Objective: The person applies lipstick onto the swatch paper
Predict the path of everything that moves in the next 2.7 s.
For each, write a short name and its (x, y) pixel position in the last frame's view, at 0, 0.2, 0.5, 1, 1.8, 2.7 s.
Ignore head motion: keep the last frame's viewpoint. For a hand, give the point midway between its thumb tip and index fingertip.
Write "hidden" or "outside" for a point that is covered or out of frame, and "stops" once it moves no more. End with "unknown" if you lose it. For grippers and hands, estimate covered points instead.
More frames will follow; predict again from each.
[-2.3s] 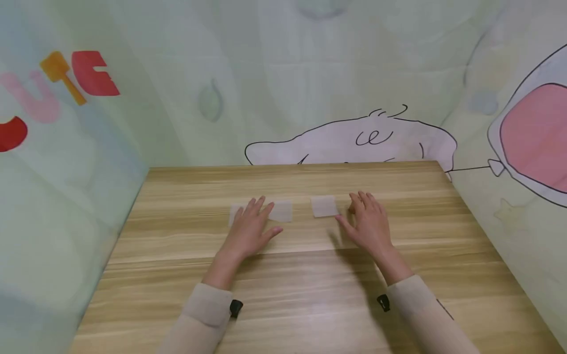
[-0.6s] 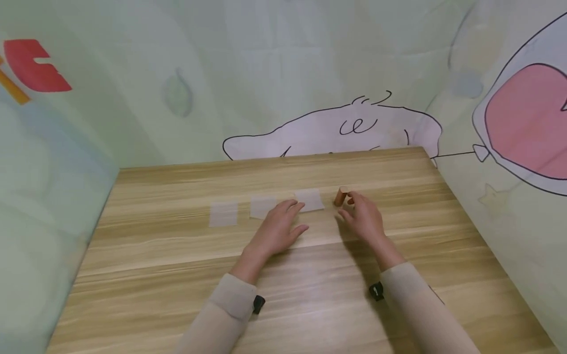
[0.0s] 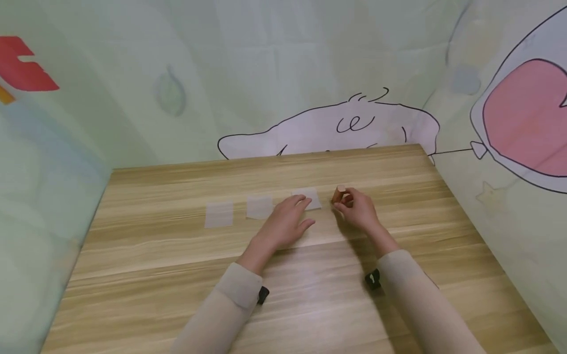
rose-gold lipstick tube: (337, 200) (337, 200) (336, 200) (334, 199) (321, 196) (296, 206)
rose-gold lipstick cap: (339, 192) (340, 192) (339, 193) (336, 189) (312, 192) (282, 205)
left hand: (302, 209) (306, 207) (303, 207) (298, 206) (284, 202) (264, 206)
right hand: (327, 199) (325, 199) (324, 201) (319, 200) (301, 197) (279, 207)

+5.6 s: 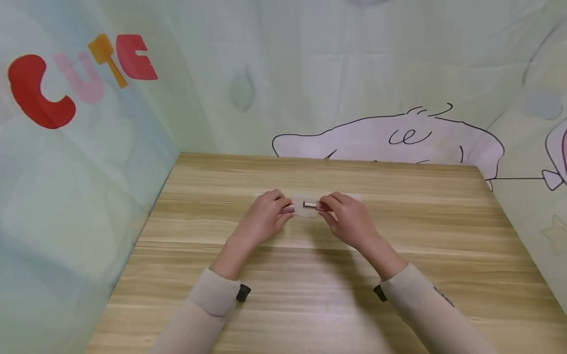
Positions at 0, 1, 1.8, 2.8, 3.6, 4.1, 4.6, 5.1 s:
rose-gold lipstick tube: (316, 206) (323, 201) stops
rose-gold lipstick cap: (288, 208) (272, 207) (259, 207) (241, 210) (223, 213) (214, 214) (207, 219) (205, 223)
left hand: (282, 210) (268, 209) (256, 210) (237, 212) (221, 215) (214, 215) (205, 219) (201, 222)

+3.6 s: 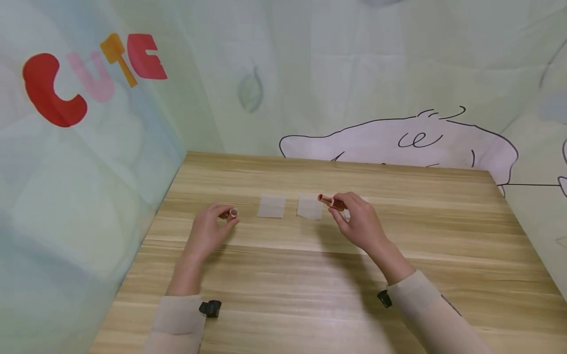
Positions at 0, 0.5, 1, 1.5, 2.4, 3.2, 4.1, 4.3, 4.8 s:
rose-gold lipstick tube: (332, 202) (333, 201) (332, 202) (331, 201) (331, 201) (330, 202) (325, 204) (324, 204) (319, 208)
rose-gold lipstick cap: (229, 213) (221, 214) (213, 219) (211, 223) hidden hidden (212, 226) stops
left hand: (228, 215) (220, 215) (212, 219) (207, 222) (225, 206) (249, 205) (282, 207) (286, 206) (293, 207)
right hand: (320, 205) (320, 205) (320, 204) (319, 204) (319, 204) (318, 205) (314, 206) (313, 207) (308, 210)

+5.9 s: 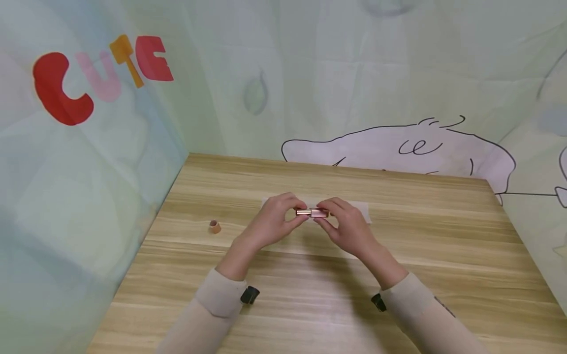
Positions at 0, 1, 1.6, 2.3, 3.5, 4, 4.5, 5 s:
left hand: (297, 213) (296, 214) (293, 214) (290, 212) (264, 215) (259, 218) (259, 221) (262, 223)
right hand: (304, 213) (306, 211) (303, 208) (299, 206) (302, 203) stops

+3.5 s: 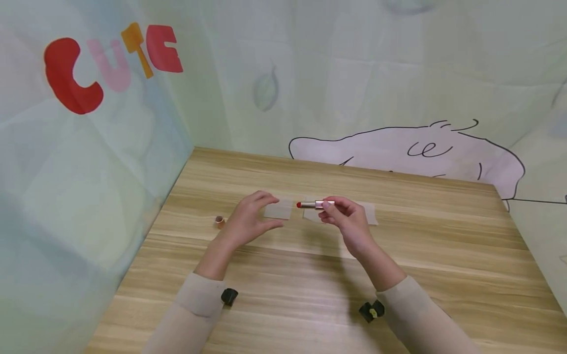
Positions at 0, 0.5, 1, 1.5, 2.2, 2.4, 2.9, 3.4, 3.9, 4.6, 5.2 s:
rose-gold lipstick tube: (316, 205) (315, 204) (316, 203) (316, 203) (317, 203) (317, 203) (316, 203) (315, 201) (307, 203) (292, 202) (289, 201)
left hand: (271, 213) (267, 216) (266, 219) (268, 220) (267, 225) (266, 225) (267, 227) (265, 229) stops
right hand: (311, 202) (310, 201) (310, 201) (311, 200) (313, 201) (313, 200) (311, 200) (310, 199) (300, 200) (281, 201) (277, 201)

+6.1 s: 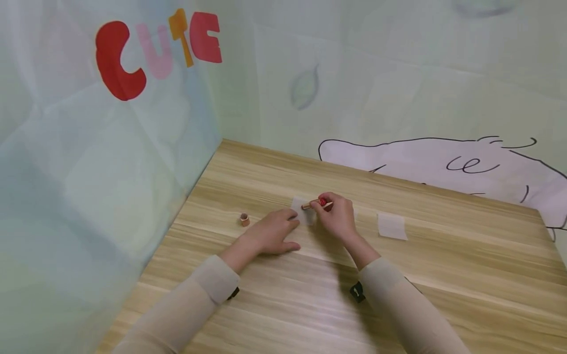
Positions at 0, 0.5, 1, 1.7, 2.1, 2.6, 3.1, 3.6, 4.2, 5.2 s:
rose-gold lipstick tube: (316, 204) (315, 208) (320, 204) (339, 198) (351, 198) (357, 200) (361, 201) (360, 203) (360, 204) (360, 209)
left hand: (288, 233) (289, 233) (289, 233) (298, 228) (312, 230) (316, 232) (320, 233) (324, 235) (327, 237) (331, 238)
right hand: (303, 202) (303, 208) (308, 203) (328, 196) (341, 196) (346, 197) (349, 199) (349, 199) (350, 201) (348, 206)

